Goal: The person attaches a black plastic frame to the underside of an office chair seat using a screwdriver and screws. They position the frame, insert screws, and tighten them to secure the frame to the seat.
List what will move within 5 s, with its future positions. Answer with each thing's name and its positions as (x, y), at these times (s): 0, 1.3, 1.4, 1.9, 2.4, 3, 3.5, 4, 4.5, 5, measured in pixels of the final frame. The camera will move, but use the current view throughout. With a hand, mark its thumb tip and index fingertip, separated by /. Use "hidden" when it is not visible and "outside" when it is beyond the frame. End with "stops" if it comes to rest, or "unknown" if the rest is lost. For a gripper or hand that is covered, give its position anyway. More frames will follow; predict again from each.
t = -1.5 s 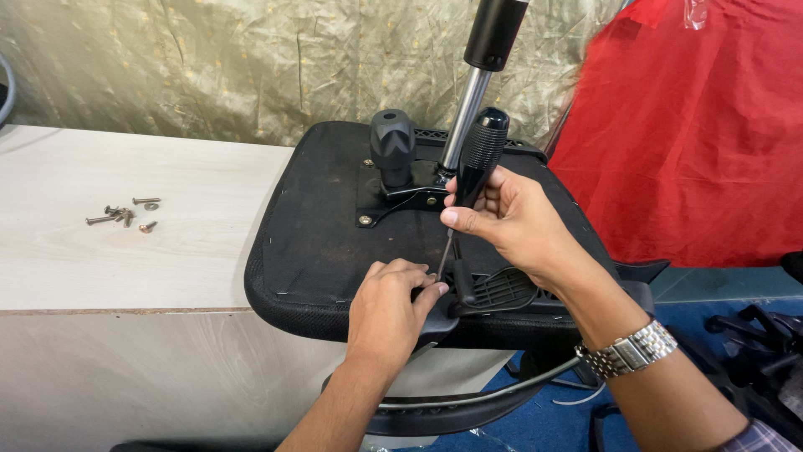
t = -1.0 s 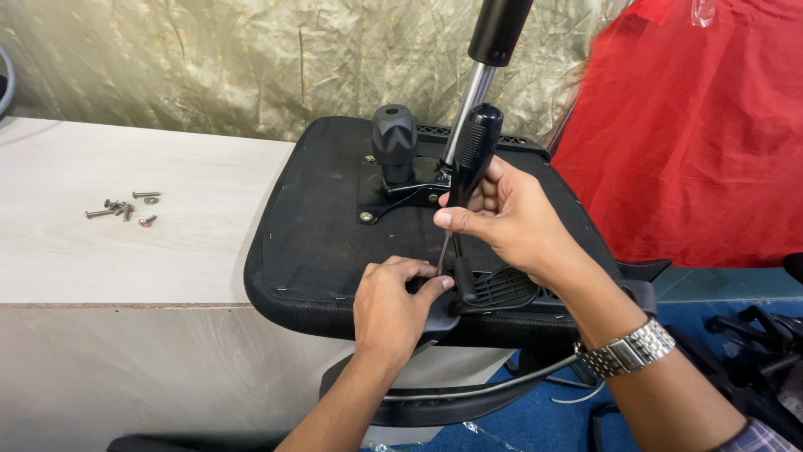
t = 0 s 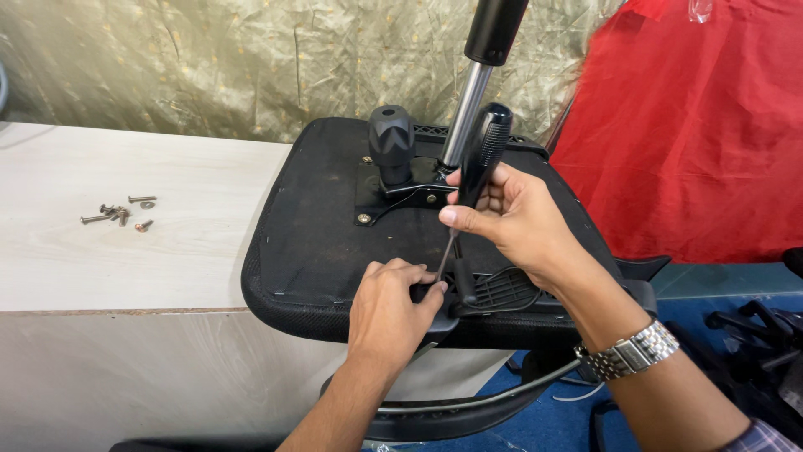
right hand: (446, 213)/(447, 181) (450, 207)/(446, 181) (446, 209)/(446, 180) (452, 200)/(451, 164) (449, 201)/(450, 166) (459, 208)/(458, 165) (458, 212)/(451, 174) (450, 215)/(451, 186) stops

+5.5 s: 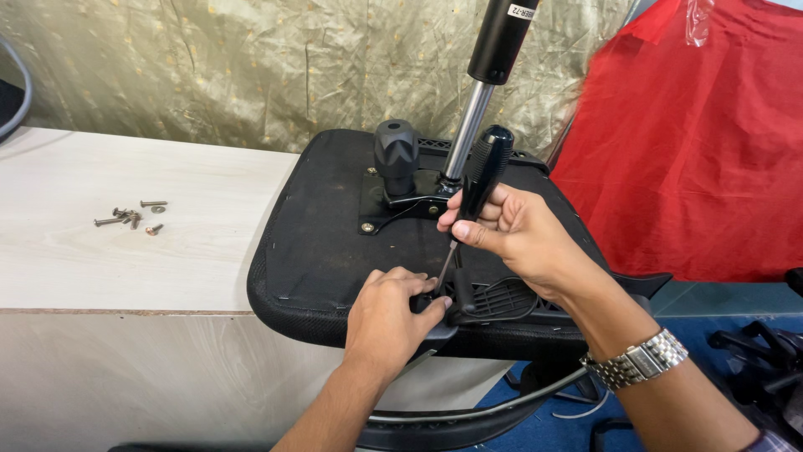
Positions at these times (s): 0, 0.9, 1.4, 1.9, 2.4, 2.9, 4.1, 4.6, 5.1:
black-handled screwdriver: (474, 196) (476, 197) (468, 197) (463, 197) (469, 201) (462, 201) (466, 196) (455, 198) (470, 197)
right hand: (454, 231)/(448, 206) (456, 229)/(454, 206) (457, 220)/(446, 192) (441, 227)/(445, 199) (447, 235)/(443, 211) (447, 224)/(437, 207) (443, 218)/(443, 203) (436, 234)/(436, 203) (460, 224)/(449, 192)

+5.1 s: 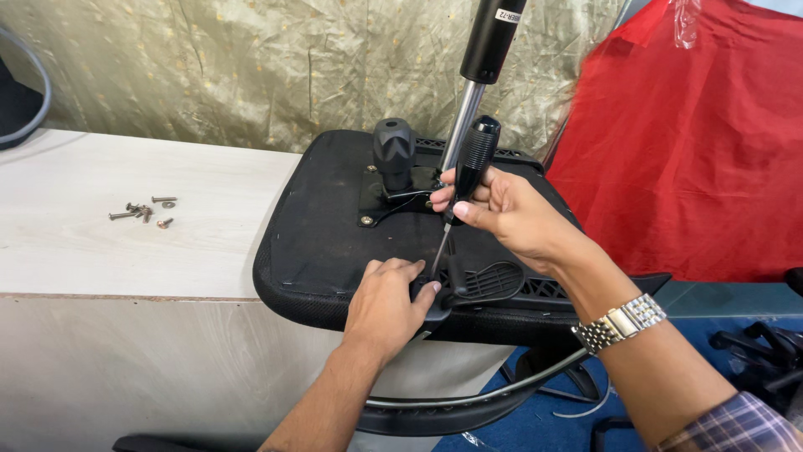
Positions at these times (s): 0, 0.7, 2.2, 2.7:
black-handled screwdriver: (464, 187) (467, 189) (477, 239) (453, 239)
left hand: (436, 286)/(421, 263) (436, 292)/(418, 266) (346, 253)/(345, 256) (254, 223)/(257, 225)
right hand: (455, 212)/(444, 183) (447, 214)/(456, 192) (496, 240)/(543, 254) (430, 229)/(445, 219)

